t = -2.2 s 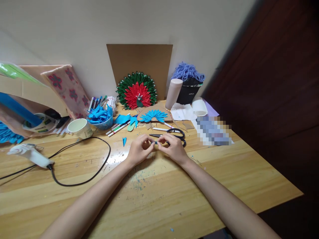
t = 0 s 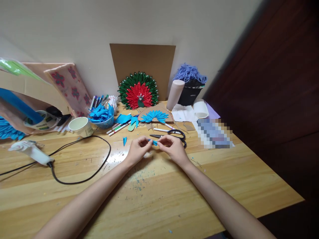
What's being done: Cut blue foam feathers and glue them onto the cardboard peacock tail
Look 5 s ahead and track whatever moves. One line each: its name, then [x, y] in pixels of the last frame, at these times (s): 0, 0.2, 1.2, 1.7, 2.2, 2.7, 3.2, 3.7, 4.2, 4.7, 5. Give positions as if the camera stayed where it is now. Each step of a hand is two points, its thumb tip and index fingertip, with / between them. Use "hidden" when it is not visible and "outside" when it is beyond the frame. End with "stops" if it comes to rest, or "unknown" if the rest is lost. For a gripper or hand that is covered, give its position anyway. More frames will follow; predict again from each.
left hand: [154, 141]/[153, 145] [155, 142]/[155, 145] [148, 137]/[151, 140] [154, 141]/[154, 145] [155, 141]/[154, 146] [156, 144]/[154, 146] [155, 142]/[153, 147] [155, 142]/[154, 142] stops

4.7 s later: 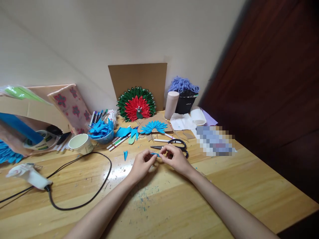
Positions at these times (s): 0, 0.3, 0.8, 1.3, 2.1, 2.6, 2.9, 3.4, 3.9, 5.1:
left hand: [157, 155]/[157, 159] [158, 157]/[157, 158] [157, 156]/[157, 158] [156, 155]/[155, 158] [156, 154]/[155, 158] [157, 154]/[156, 157] [155, 151]/[153, 162] [157, 154]/[156, 158] [157, 154]/[156, 158] [155, 154]/[151, 165]
right hand: [160, 155]/[161, 156] [160, 155]/[158, 157] [161, 156]/[158, 158] [160, 157]/[157, 158] [160, 159]/[157, 159] [159, 154]/[158, 155] [161, 155]/[158, 155] [160, 157]/[157, 157] [158, 156]/[158, 155] [162, 161]/[160, 163]

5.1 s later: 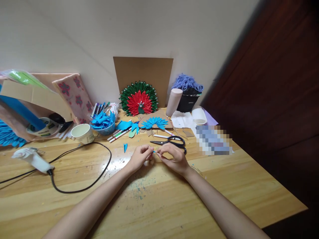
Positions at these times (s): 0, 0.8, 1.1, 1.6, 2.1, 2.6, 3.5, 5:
left hand: [155, 147]/[150, 157] [155, 147]/[153, 152] [154, 147]/[153, 152] [154, 147]/[153, 151] [155, 148]/[154, 149] [157, 150]/[155, 152] [154, 152]/[154, 153] [154, 147]/[153, 154]
right hand: [161, 154]/[159, 156] [159, 149]/[157, 147] [160, 151]/[156, 150] [157, 150]/[157, 150] [157, 150]/[157, 147] [158, 149]/[157, 149] [156, 150]/[158, 151] [157, 151]/[157, 147]

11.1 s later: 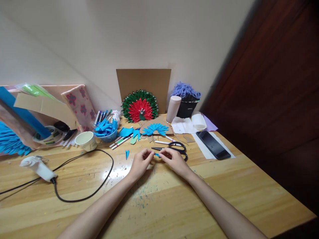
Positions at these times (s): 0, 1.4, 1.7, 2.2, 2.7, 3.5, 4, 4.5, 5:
small folded blue feather piece: [157, 155] [159, 157] [160, 156] [145, 158] outside [16, 193] [22, 193] [25, 192] [19, 194]
white hot glue gun: [39, 167] [39, 167] [39, 167] [39, 167] [39, 167] [53, 175] [48, 182] stops
left hand: [155, 153]/[154, 157] [155, 154]/[155, 158] [156, 155]/[156, 158] [141, 155]/[143, 159] outside [6, 194]/[16, 192] [12, 193]/[24, 193] [17, 192]/[28, 193] [11, 194]/[22, 195]
right hand: [160, 155]/[158, 157] [161, 155]/[161, 158] [162, 154]/[162, 156] [161, 153]/[160, 157] [96, 181]/[96, 178] [48, 188]/[55, 187] [44, 197]/[53, 198] stops

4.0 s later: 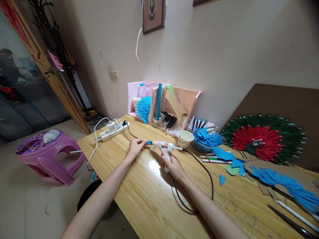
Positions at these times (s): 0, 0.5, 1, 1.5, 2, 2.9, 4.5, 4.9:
small folded blue feather piece: [149, 143] [150, 143] [148, 142] [147, 141] [149, 143] [149, 143] [204, 173] [234, 177]
white hot glue gun: [164, 147] [165, 148] [164, 148] [165, 147] [163, 148] [163, 148] [159, 139] [159, 139]
left hand: [148, 140]/[148, 143] [149, 141]/[149, 144] [148, 140]/[147, 143] [146, 138]/[146, 141] [150, 141]/[148, 144] [150, 141]/[148, 143] [204, 168]/[198, 170] [234, 171]/[229, 176]
right hand: [162, 156]/[161, 159] [162, 155]/[163, 161] [163, 155]/[163, 161] [163, 155]/[161, 157] [161, 156]/[160, 159] [162, 156]/[160, 159] [233, 184]/[231, 190] [247, 188]/[247, 180]

